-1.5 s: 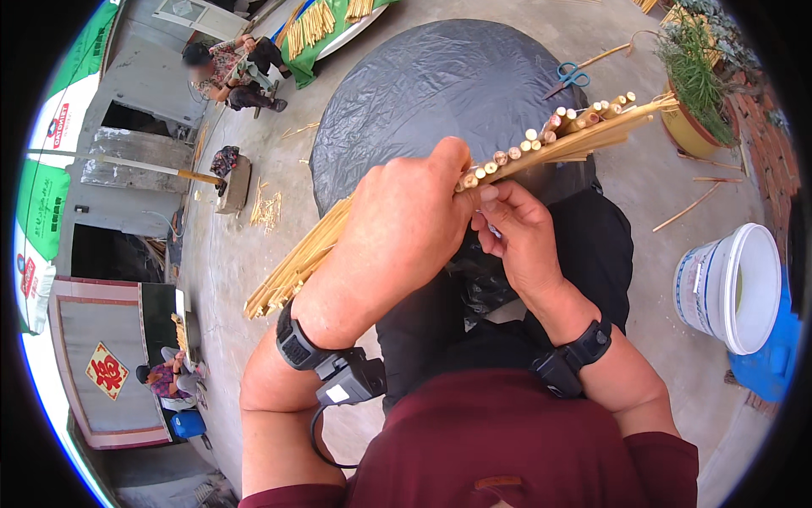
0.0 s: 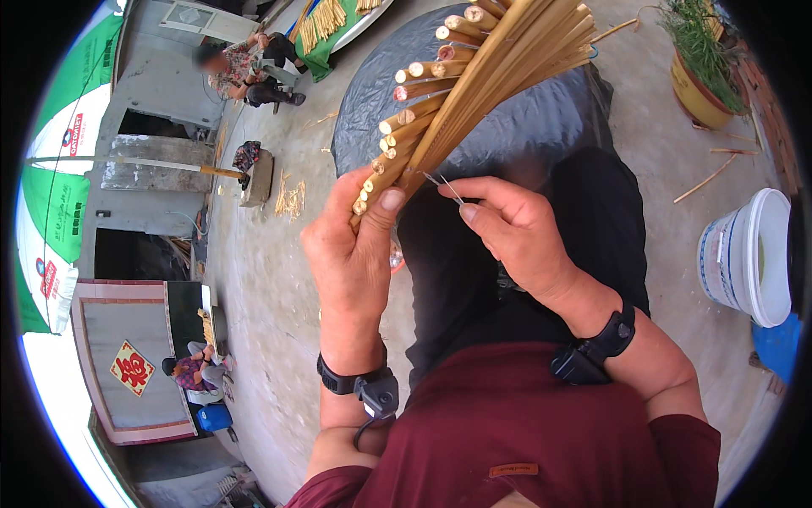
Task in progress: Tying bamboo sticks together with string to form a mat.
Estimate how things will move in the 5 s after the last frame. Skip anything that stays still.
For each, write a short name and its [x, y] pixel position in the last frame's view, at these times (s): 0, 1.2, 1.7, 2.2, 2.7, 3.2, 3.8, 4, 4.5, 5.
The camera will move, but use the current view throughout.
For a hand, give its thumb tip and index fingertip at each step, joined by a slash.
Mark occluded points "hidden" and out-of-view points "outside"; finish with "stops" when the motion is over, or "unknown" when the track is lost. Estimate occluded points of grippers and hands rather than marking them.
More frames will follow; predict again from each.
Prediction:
bamboo stick mat: [463, 95] [442, 94] [429, 94] [401, 93] [402, 93] [400, 94] [449, 105] [484, 178] [469, 194] [461, 191]
white string with needle: [447, 188] [433, 199] [433, 209] [421, 218] [417, 223] [417, 218] [451, 222] hidden hidden hidden
left hand: [399, 184]/[385, 164] [372, 183]/[359, 163] [363, 181]/[352, 161] [329, 181]/[327, 159] [331, 185]/[326, 162] [329, 188]/[325, 164] [415, 211]/[392, 184] [497, 260]/[466, 213] [498, 270]/[491, 226] [500, 262]/[497, 228]
right hand: [464, 212]/[445, 195] [445, 213]/[428, 184] [438, 204]/[422, 180] [422, 200]/[404, 179] [421, 200]/[403, 179] [420, 206]/[403, 185] [461, 203]/[440, 183] [512, 220]/[502, 215] [543, 242]/[529, 212] [554, 224]/[537, 200]

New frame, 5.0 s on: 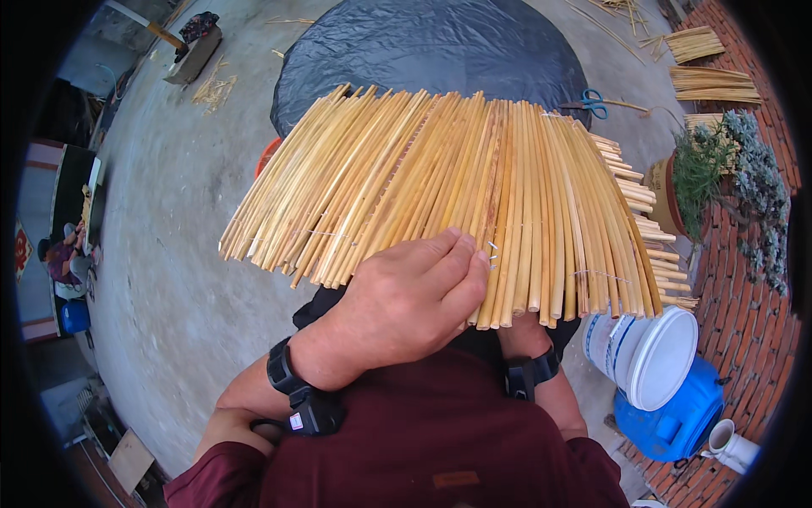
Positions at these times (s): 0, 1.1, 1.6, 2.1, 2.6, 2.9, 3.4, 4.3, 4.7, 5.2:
bamboo stick mat: [454, 190] [444, 191] [438, 195] [440, 194] [440, 195] [440, 192] [442, 193] outside [490, 176] [450, 189]
left hand: [461, 288]/[481, 255] [461, 289]/[483, 255] [452, 298]/[481, 262] [455, 292]/[480, 259] [455, 288]/[477, 260] [454, 290]/[475, 262] [452, 289]/[476, 258] [323, 90]/[320, 62] [461, 286]/[469, 230] [450, 294]/[476, 259]
right hand: [515, 261]/[501, 224] [523, 270]/[509, 231] [526, 274]/[511, 234] [530, 275]/[515, 236] [525, 274]/[511, 235] [523, 274]/[509, 235] [520, 273]/[506, 235] [421, 125]/[394, 104] [492, 242]/[502, 208] [483, 311]/[472, 288]

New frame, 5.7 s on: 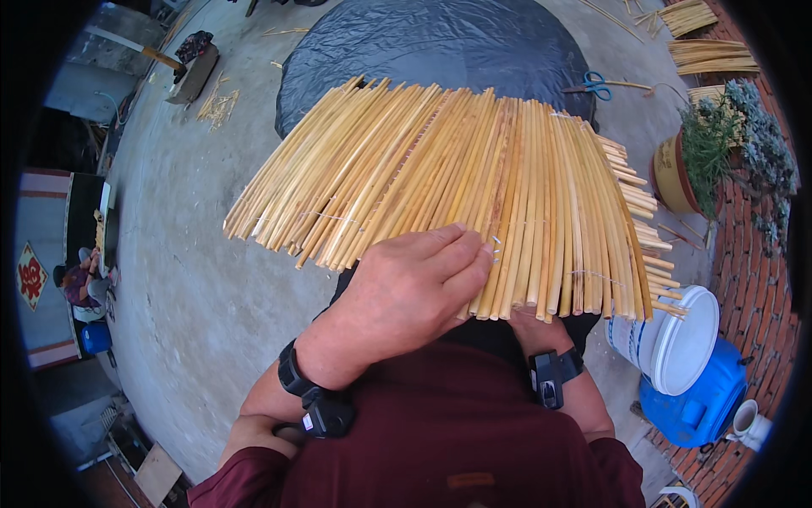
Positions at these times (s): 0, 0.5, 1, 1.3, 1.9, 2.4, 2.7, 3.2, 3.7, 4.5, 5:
bamboo stick mat: [459, 180] [441, 185] [407, 184] [404, 188] [404, 187] [411, 185] [401, 180] [402, 181] [406, 176] [381, 167] [398, 142]
white string with needle: hidden hidden hidden [480, 239] [504, 189] [490, 215] [485, 224] [478, 165] [488, 117] [482, 199] hidden
left hand: [465, 286]/[486, 253] [450, 283]/[473, 256] [447, 285]/[464, 261] [450, 284]/[466, 264] [447, 279]/[457, 258] [441, 273]/[458, 257] [443, 284]/[455, 264] [454, 284]/[457, 271] [442, 301]/[468, 246] [383, 207]/[394, 200] [378, 46]/[401, 23]
right hand: [504, 308]/[494, 288] [506, 313]/[504, 276] [511, 221]/[508, 211] [482, 229]/[487, 222] [567, 50]/[540, 68] unknown

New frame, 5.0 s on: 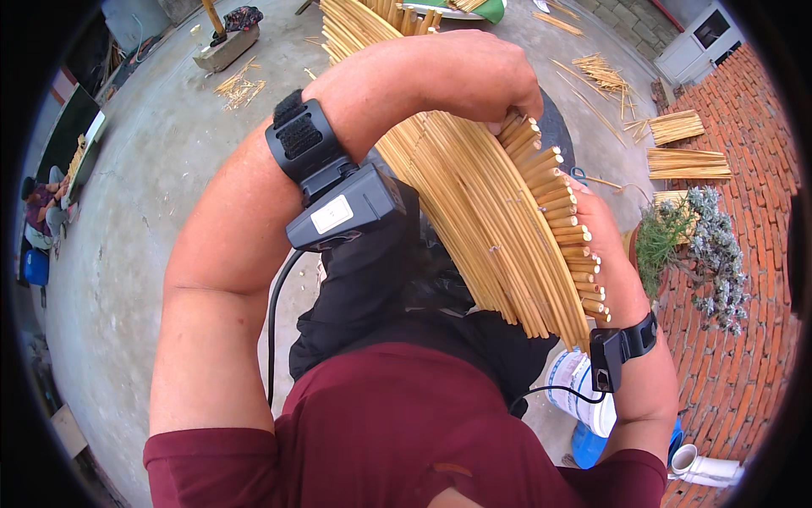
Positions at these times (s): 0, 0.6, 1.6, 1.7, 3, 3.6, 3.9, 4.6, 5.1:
bamboo stick mat: [469, 178] [493, 164] [479, 177] [479, 179] [469, 219] [457, 164] [457, 156] [455, 151] [490, 168]
white string with needle: hidden hidden hidden hidden [488, 224] [458, 181] [457, 189] [450, 177] hidden
left hand: [482, 115]/[500, 108] [488, 139]/[550, 80] [508, 135]/[550, 121] [506, 140]/[547, 137] [427, 177]/[436, 151] [416, 173]/[440, 165] [437, 175]/[436, 169] [425, 169]/[442, 160] [512, 138]/[531, 136]
right hand: [541, 174]/[532, 177] [539, 139]/[530, 135] [539, 143]/[529, 146] [537, 146]/[527, 149] [663, 258]/[660, 249] [485, 196]/[484, 191] [475, 191]/[468, 181] [482, 190]/[471, 183] [529, 163]/[521, 162]

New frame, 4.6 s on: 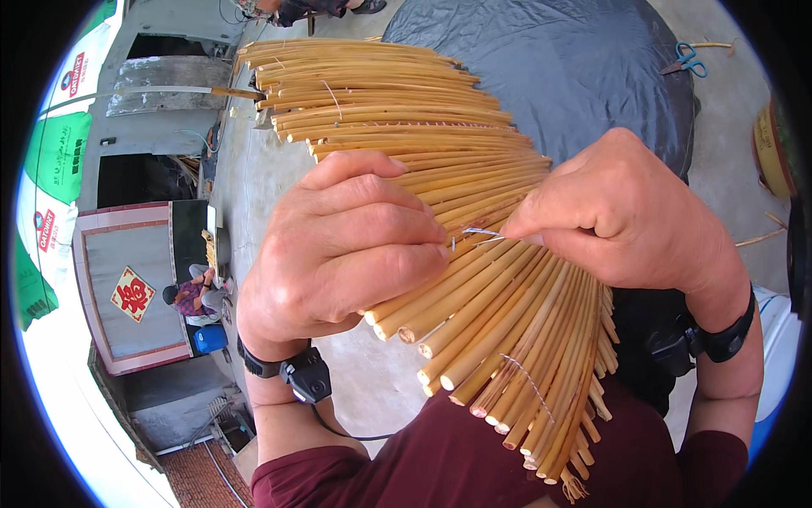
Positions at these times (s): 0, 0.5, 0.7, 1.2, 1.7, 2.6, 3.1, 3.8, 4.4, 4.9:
bamboo stick mat: [457, 210] [525, 215] [560, 165] [567, 149] [590, 134] [584, 135] [588, 135] [583, 143] [585, 141] [592, 139]
left hand: [414, 277]/[431, 250] [537, 140]/[571, 120] [587, 56]/[660, 11] unknown
right hand: [545, 225]/[518, 228] [613, 134]/[601, 133] [701, 113]/[687, 95] [727, 103]/[714, 70] [746, 112]/[733, 60] [722, 84]/[700, 29] unknown

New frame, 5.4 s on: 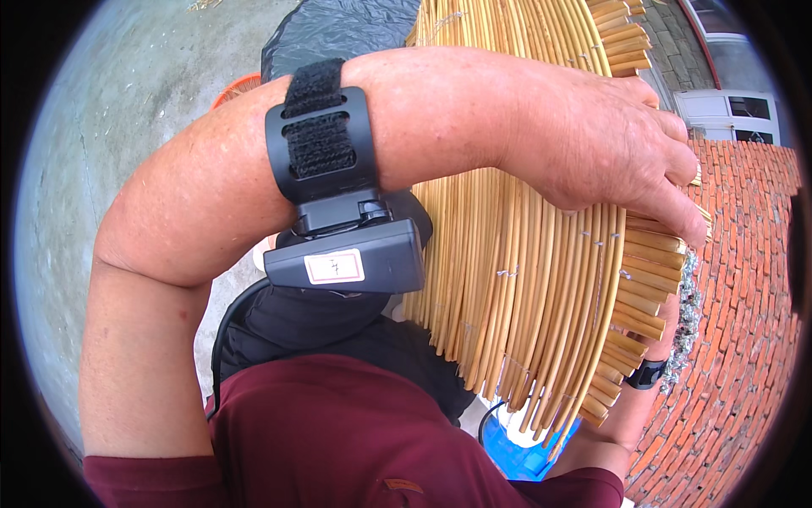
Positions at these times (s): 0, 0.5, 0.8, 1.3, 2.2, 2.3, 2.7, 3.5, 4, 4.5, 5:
bamboo stick mat: [539, 222] [539, 220] [541, 221] [531, 226] [537, 232] [539, 232] [540, 227] [537, 238] [547, 216] [532, 230] [539, 250]
left hand: [616, 201]/[686, 246] [617, 200]/[688, 244] [618, 203]/[688, 247] [614, 205]/[674, 248] [617, 212]/[675, 256] [621, 211]/[680, 255] [624, 202]/[682, 247] [629, 217]/[669, 257] [645, 196]/[689, 237] [585, 197]/[683, 227] [579, 199]/[617, 190]
right hand: [639, 269]/[635, 236] [633, 273]/[632, 232] [629, 275]/[630, 230] [607, 278]/[611, 235] unknown

